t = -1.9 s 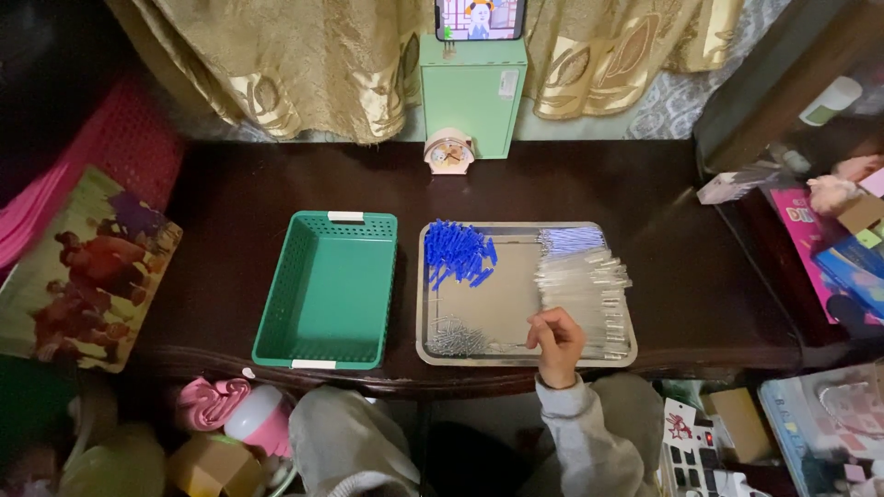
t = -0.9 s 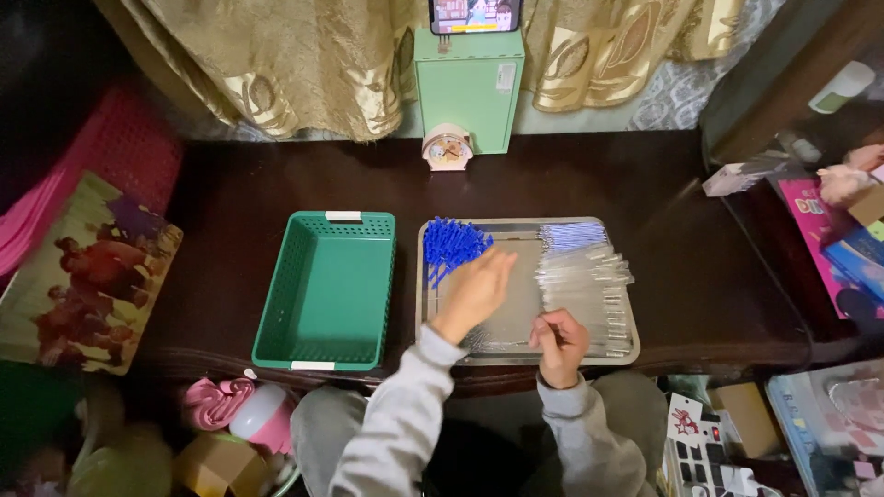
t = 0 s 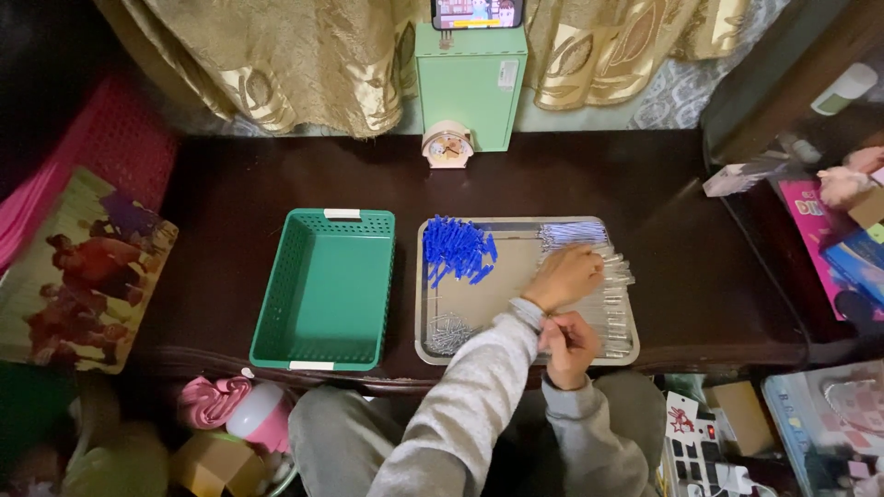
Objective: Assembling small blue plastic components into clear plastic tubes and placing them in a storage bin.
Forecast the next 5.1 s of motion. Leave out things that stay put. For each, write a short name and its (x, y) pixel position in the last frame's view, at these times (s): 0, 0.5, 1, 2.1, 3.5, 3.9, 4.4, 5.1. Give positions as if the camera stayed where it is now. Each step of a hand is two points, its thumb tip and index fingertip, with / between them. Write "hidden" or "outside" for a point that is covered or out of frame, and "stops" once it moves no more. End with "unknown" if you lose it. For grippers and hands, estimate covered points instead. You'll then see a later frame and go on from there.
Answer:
clear plastic pen barrel: hidden hidden (532, 237) (433, 337) (443, 343) (443, 343) (436, 342) (432, 345)
left hand: (601, 273)/(595, 272) (604, 276)/(598, 276) (544, 251)/(543, 236) (452, 336)/(455, 326) (465, 345)/(464, 333) (465, 343)/(464, 334) (463, 337)/(460, 332) (456, 342)/(460, 330)
right hand: (549, 322)/(552, 320) (553, 322)/(554, 320) (531, 315)/(533, 314) (517, 348)/(513, 339) (473, 341)/(468, 329) (474, 339)/(469, 326) (494, 312)/(490, 302) (562, 237)/(562, 231)

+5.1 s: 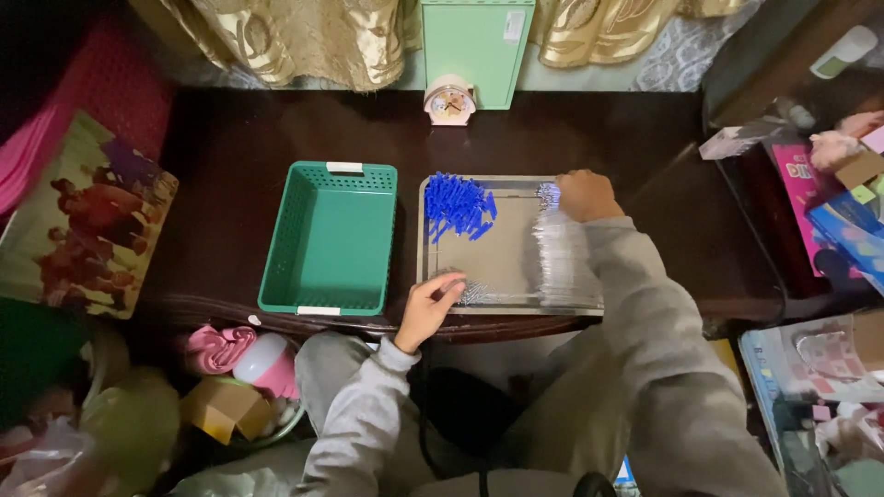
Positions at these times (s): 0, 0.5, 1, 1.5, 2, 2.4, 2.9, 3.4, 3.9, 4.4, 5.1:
thin ink refill: hidden hidden hidden hidden (527, 232) (487, 271) (480, 277) (477, 281) (452, 287) stops
right hand: (564, 194)/(564, 189) (567, 196)/(567, 203) (567, 200)/(569, 202) (558, 196)/(560, 202) (509, 239)/(511, 230) (483, 277)/(477, 270) (483, 287)/(477, 280) (479, 291)/(468, 262) (488, 255)/(483, 238) (487, 231)/(482, 221) (491, 247)/(487, 240)

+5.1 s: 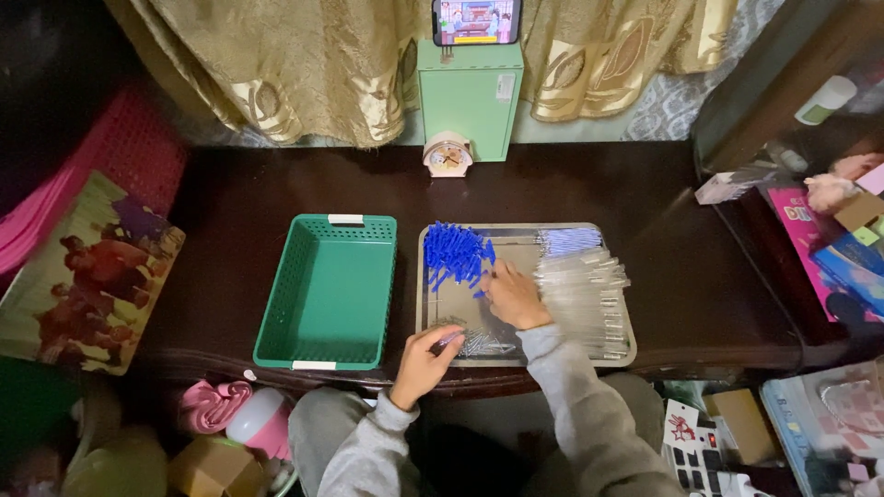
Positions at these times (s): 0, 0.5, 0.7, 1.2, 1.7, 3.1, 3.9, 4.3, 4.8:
clear plastic pen barrel: (441, 344) (437, 338) (439, 340) (442, 341) (446, 339) (451, 318) (349, 276) stops
blue plastic pen plunger: (481, 294) (465, 321) (465, 325) (464, 326) hidden (467, 314) (366, 275) stops
left hand: (462, 340)/(465, 331) (454, 333)/(456, 320) (457, 335)/(462, 325) (460, 337)/(462, 327) (462, 339)/(451, 330) (430, 333)/(442, 314) (337, 279)/(344, 282) (335, 277)/(344, 275) (334, 274)/(342, 275)
right hand: (491, 297)/(487, 290) (479, 319)/(470, 317) (474, 321)/(467, 321) (474, 326)/(468, 314) (470, 333)/(455, 317) (489, 320)/(481, 296) (472, 326)/(466, 311) (469, 329)/(461, 320) (470, 329)/(464, 322)

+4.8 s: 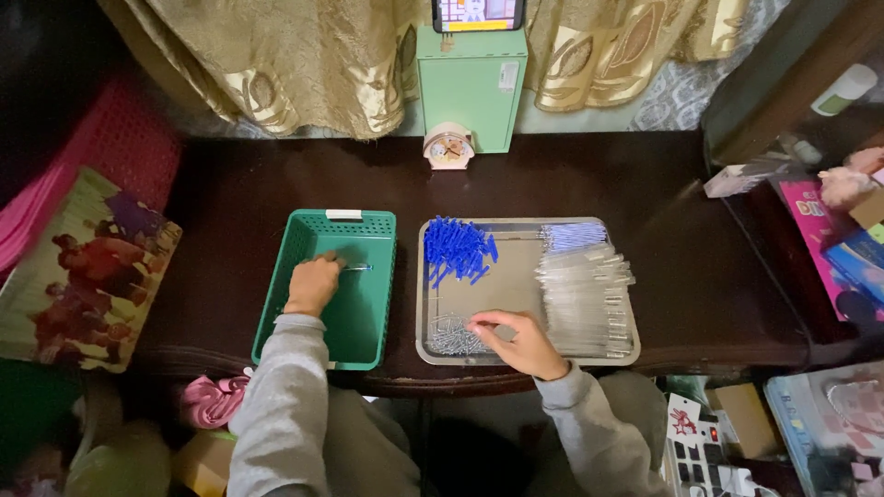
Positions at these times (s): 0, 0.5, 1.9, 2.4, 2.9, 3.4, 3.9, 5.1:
left hand: (333, 267)/(341, 268) (332, 267)/(342, 265) (344, 243)/(342, 228) (540, 285)/(538, 267) (566, 283)/(562, 274) (577, 291)/(570, 276) (577, 277)/(572, 268) (464, 331)/(465, 308)
right hand: (472, 330)/(466, 321) (470, 330)/(464, 321) (493, 313)/(487, 303) (528, 316)/(522, 305) (533, 319)/(528, 310) (512, 323)/(507, 316) (514, 322)/(509, 315) (492, 346)/(491, 332)

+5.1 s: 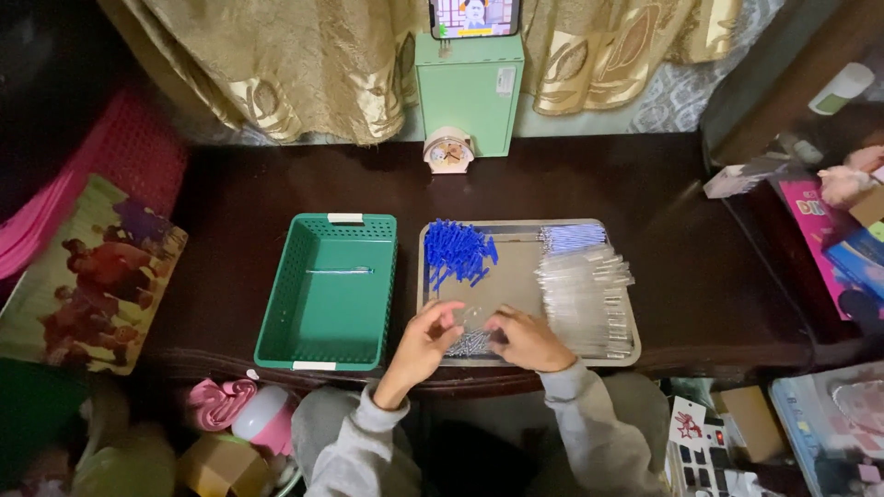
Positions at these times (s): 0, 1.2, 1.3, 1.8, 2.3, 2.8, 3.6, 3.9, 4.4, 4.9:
clear plastic pen barrel: (457, 319) (436, 323) (436, 323) (441, 326) (444, 338) (447, 341) (448, 339) (448, 339) (444, 336) (443, 335)
left hand: (465, 331)/(466, 308) (447, 322)/(452, 317) (448, 323)/(453, 318) (446, 328)/(454, 305) (464, 335)/(469, 326) (466, 339)/(469, 332) (466, 337)/(468, 330) stops
right hand: (493, 346)/(492, 332) (492, 349)/(491, 342) (493, 349)/(491, 342) (494, 343)/(493, 337) (485, 339)/(482, 329) (481, 335)/(481, 320) (476, 331)/(477, 318) (472, 331)/(476, 319) (507, 291)/(508, 283) (566, 235)/(560, 235)

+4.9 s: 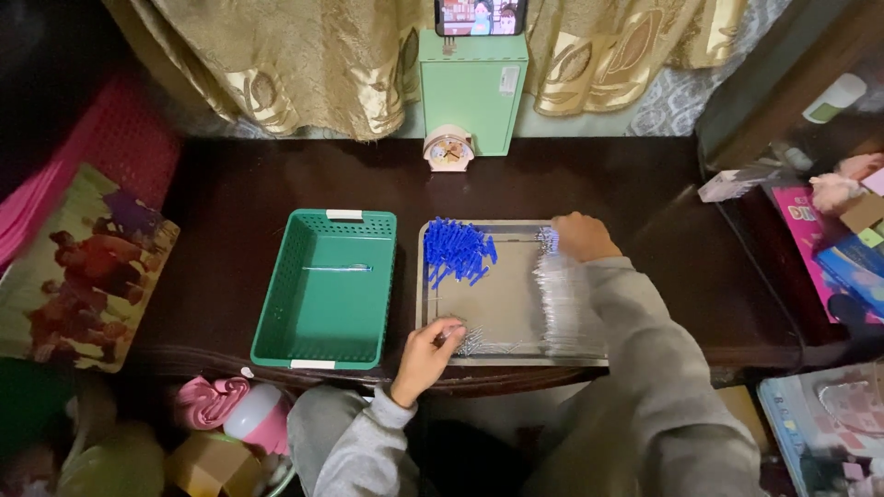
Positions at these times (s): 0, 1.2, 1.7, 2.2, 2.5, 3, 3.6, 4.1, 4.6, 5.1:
thin ink refill: hidden hidden hidden (504, 307) (494, 323) (481, 329) (466, 332) (450, 339) (442, 336) (436, 337)
right hand: (563, 238)/(557, 237) (566, 240)/(560, 238) (554, 240)/(551, 232) (498, 311)/(487, 309) (486, 331)/(482, 327) (480, 337)/(473, 324) (479, 323)/(470, 310) (492, 276)/(491, 269) (490, 274)/(488, 273) (491, 294)/(490, 292)

